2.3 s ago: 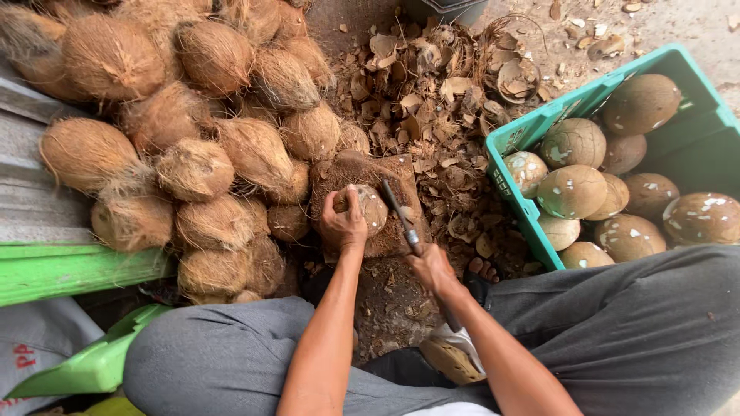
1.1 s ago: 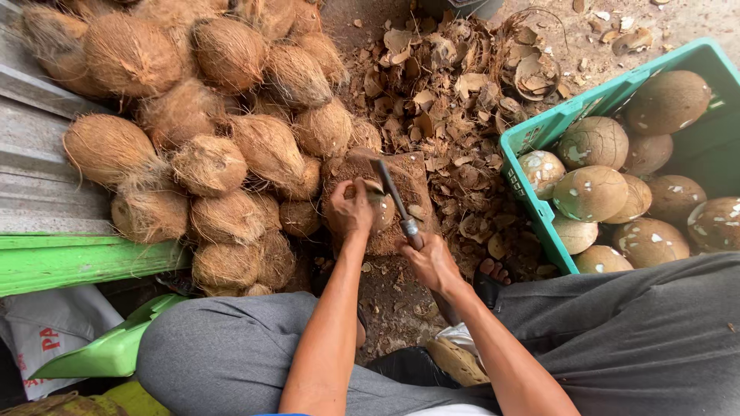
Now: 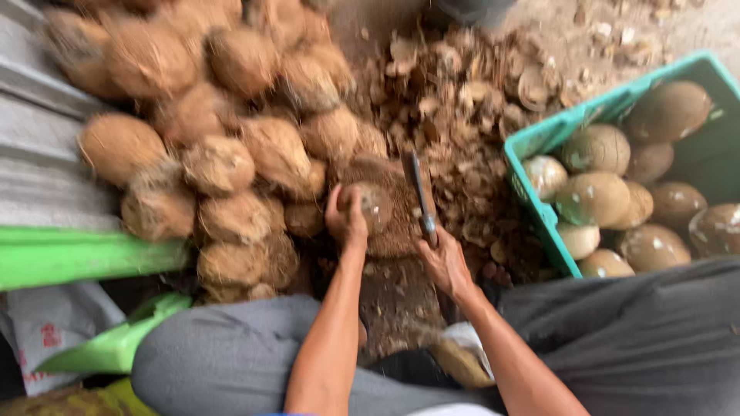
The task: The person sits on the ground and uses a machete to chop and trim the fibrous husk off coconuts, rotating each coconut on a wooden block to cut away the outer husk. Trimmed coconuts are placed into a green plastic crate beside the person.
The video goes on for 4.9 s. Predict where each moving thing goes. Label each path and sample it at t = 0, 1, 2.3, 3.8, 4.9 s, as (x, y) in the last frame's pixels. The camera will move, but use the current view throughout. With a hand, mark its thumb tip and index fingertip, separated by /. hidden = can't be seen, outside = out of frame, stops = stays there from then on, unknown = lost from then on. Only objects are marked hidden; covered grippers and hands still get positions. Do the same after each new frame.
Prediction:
machete with wooden handle: (427, 222) (417, 235) (429, 218) (427, 239) (445, 213)
smooth brown coconut with white chips: (367, 208) (374, 209) (371, 206) (376, 214) (382, 213)
left hand: (357, 189)/(340, 184) (368, 188)/(354, 190) (384, 193)/(351, 180) (386, 201)/(362, 189) (364, 185)/(371, 198)
right hand: (418, 241)/(423, 243) (404, 248)/(411, 261) (418, 237)/(421, 248) (414, 255)/(425, 270) (431, 235)/(439, 242)

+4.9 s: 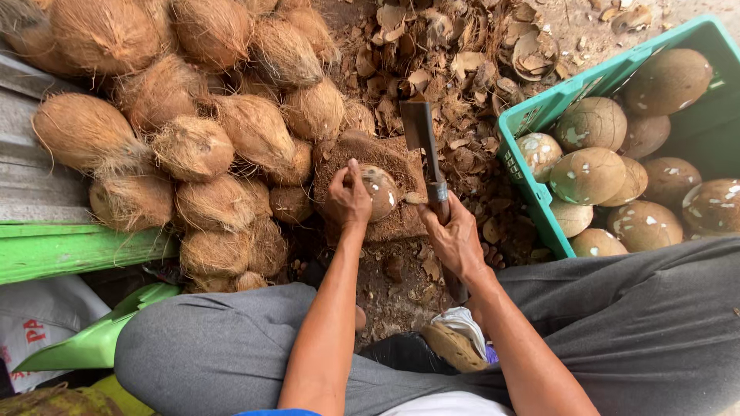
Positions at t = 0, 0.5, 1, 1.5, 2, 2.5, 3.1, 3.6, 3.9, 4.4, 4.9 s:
machete with wooden handle: (437, 192) (443, 206) (415, 210) (421, 206) (428, 209) (416, 219) (421, 206) (409, 215) (419, 205) (416, 207) (417, 201)
smooth brown coconut with white chips: (372, 193) (375, 190) (371, 191) (369, 192) (370, 191) (366, 193) (361, 191) (363, 193) (363, 195) (361, 194) (353, 192)
left hand: (353, 164)/(360, 177) (356, 166)/(363, 174) (360, 164)/(359, 175) (358, 164)/(361, 172) (354, 163)/(358, 170) (355, 160)/(352, 168) (362, 177)/(339, 174) (363, 175)/(345, 173) (361, 181)/(340, 175) (365, 176)/(332, 165) (342, 169)/(329, 169)
right hand: (423, 214)/(431, 222) (419, 220)/(419, 225) (406, 226)/(412, 235) (406, 222)/(407, 228) (410, 221)/(408, 222) (404, 231)/(413, 242) (407, 221)/(421, 238) (402, 229)/(409, 241) (408, 231)/(416, 242) (408, 229)/(420, 240) (406, 219)/(419, 234)

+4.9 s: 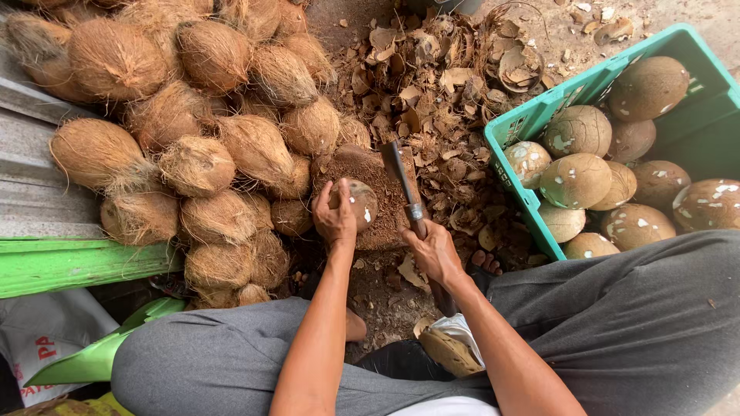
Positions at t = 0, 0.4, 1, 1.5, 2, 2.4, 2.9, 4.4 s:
machete with wooden handle: (414, 211) (410, 213) (406, 221) (408, 223) (420, 215) (404, 213) (403, 233) (407, 226)
left hand: (341, 182)/(329, 183) (342, 170)/(347, 182) (344, 177)/(352, 190) (341, 173)/(350, 184) (343, 176)/(345, 187) (345, 176)/(347, 201) (340, 182)/(349, 191) (345, 180)/(353, 195)
right hand: (403, 229)/(417, 244) (401, 231)/(406, 243) (393, 234)/(395, 242) (395, 231)/(401, 246) (403, 229)/(409, 241) (397, 233)/(408, 246) (406, 245)/(411, 251) (402, 238)/(408, 247)

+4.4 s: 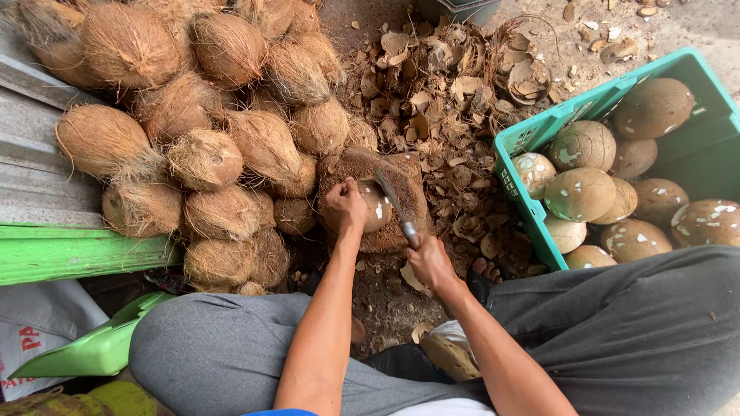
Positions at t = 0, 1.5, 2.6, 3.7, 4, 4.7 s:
machete with wooden handle: (408, 230) (412, 227) (414, 230) (415, 234) (427, 215) (416, 220)
left hand: (348, 181)/(355, 197) (355, 180)/(361, 196) (357, 181)/(357, 196) (347, 179)/(348, 194) (342, 182)/(325, 200) (348, 178)/(352, 190)
right hand: (403, 242)/(408, 251) (407, 241)/(410, 247) (406, 245)/(414, 255) (406, 249)/(413, 260) (418, 235)/(423, 245) (402, 235)/(406, 249)

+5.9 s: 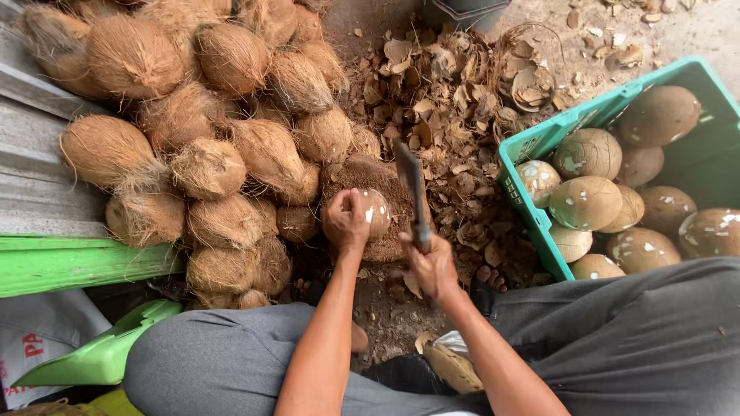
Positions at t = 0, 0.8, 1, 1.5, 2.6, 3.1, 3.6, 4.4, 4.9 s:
machete with wooden handle: (421, 230) (413, 238) (413, 229) (422, 232) (414, 223) (421, 224) (409, 239) stops
left hand: (354, 191)/(354, 198) (356, 192)/(357, 201) (358, 191)/(355, 195) (350, 192)/(351, 200) (343, 188)/(338, 199) (367, 192)/(346, 191) (353, 189)/(351, 201) stops
right hand: (403, 240)/(408, 254) (404, 248)/(410, 260) (402, 243)/(410, 260) (404, 241)/(416, 260) (403, 244)/(411, 256) (409, 244)/(419, 257) (400, 252)/(409, 266) (403, 256)/(412, 266) (404, 260)/(408, 262)

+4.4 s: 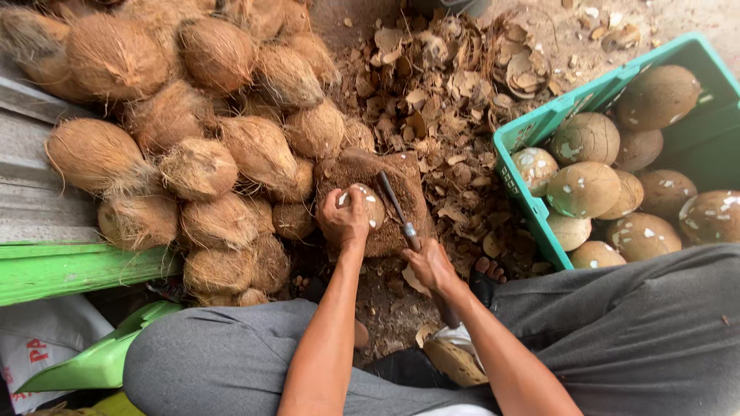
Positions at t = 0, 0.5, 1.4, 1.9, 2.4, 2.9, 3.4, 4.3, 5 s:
machete with wooden handle: (408, 230) (403, 232) (414, 213) (401, 217) (405, 202) (378, 235) (408, 231) (421, 203) (461, 163)
smooth brown coconut with white chips: (360, 209) (358, 211) (338, 209) (542, 180) (583, 189) stops
hairy light brown coconut: (198, 169) (198, 169) (198, 169) (198, 169) (198, 169) (198, 169) (208, 166) (318, 186) (374, 191)
left hand: (351, 186)/(344, 189) (359, 185)/(347, 191) (340, 198)/(315, 188) (570, 192)/(539, 168) (416, 179)/(413, 175) (251, 229)/(244, 234) (263, 156)/(189, 176) (347, 190)/(294, 153) (389, 220)/(341, 162)
right hand: (401, 249)/(411, 259) (403, 253)/(407, 255) (394, 225)/(406, 238) (387, 233)/(397, 243) (391, 228)/(397, 242) (371, 253)/(384, 262) (405, 256)/(410, 261) (416, 227)/(422, 223) (441, 198)/(443, 197)

